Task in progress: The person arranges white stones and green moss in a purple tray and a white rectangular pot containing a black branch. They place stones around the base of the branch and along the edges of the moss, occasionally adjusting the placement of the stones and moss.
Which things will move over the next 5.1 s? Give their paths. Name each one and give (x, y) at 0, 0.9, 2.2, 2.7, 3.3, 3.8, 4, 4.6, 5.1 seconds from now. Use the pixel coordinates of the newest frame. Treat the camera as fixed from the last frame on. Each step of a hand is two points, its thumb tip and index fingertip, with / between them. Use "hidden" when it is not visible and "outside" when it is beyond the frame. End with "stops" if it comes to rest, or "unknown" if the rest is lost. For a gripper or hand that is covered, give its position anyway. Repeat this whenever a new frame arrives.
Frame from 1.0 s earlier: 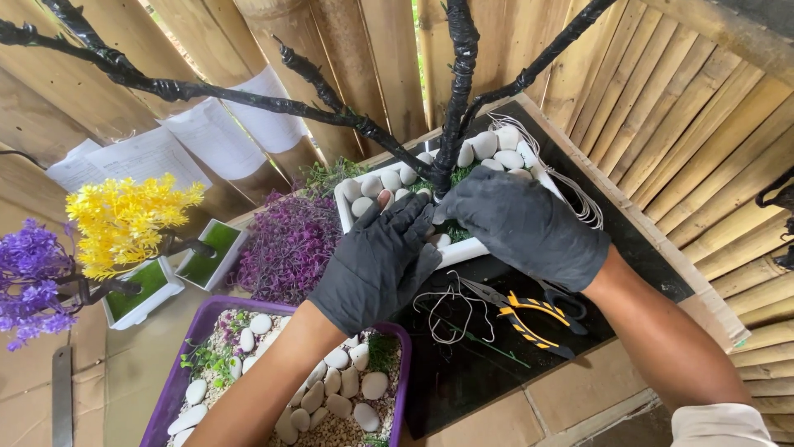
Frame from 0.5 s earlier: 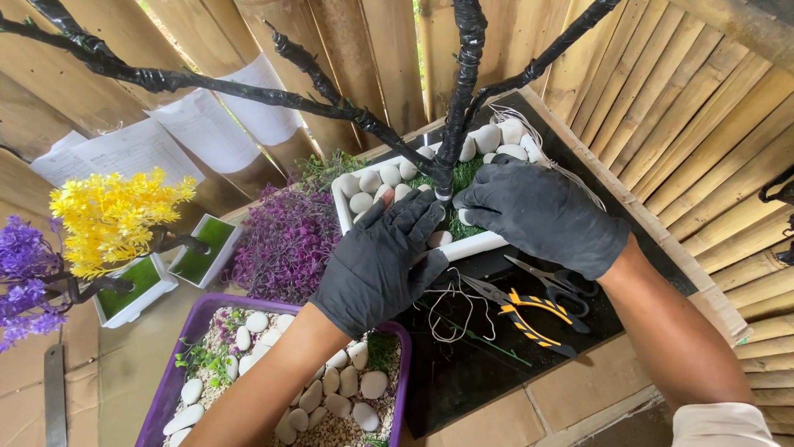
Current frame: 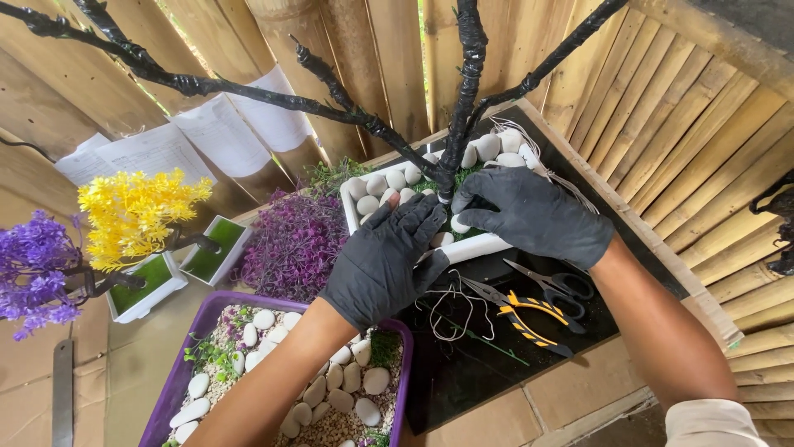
left hand: (443, 263)/(445, 212) (445, 260)/(450, 224) (445, 261)/(464, 222) (443, 258)/(456, 223) (444, 257)/(454, 223) (399, 272)/(408, 225) (314, 303)/(313, 283) (314, 377)/(297, 392) (326, 380)/(315, 366)
right hand: (453, 217)/(457, 204) (451, 223)/(448, 209) (462, 206)/(462, 190) (461, 232)/(467, 225) (449, 258)/(459, 235) (480, 237)/(464, 202) (459, 266)/(440, 240) (343, 387)/(340, 362) (338, 380)/(341, 360)

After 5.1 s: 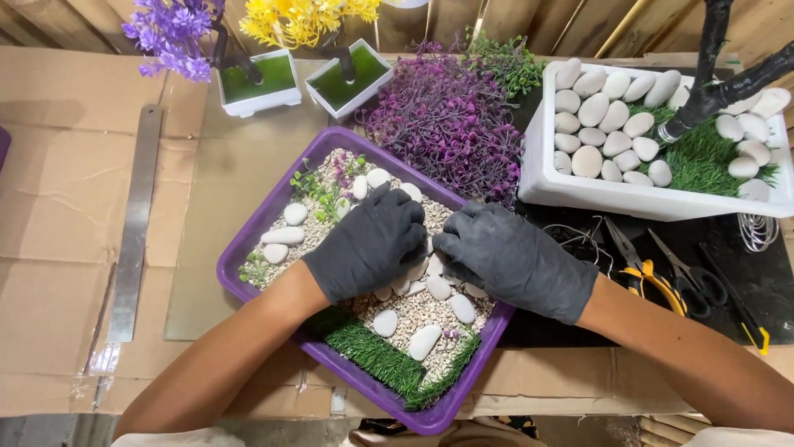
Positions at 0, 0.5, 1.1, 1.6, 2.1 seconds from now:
left hand: (422, 264)/(414, 246) (397, 244)/(387, 233) (374, 228)/(366, 224) (378, 202)/(379, 193) (356, 197)/(340, 202)
right hand: (442, 270)/(449, 253) (434, 262)/(440, 244) (387, 289)/(382, 277) (417, 281)/(421, 274) (427, 237)/(409, 231)

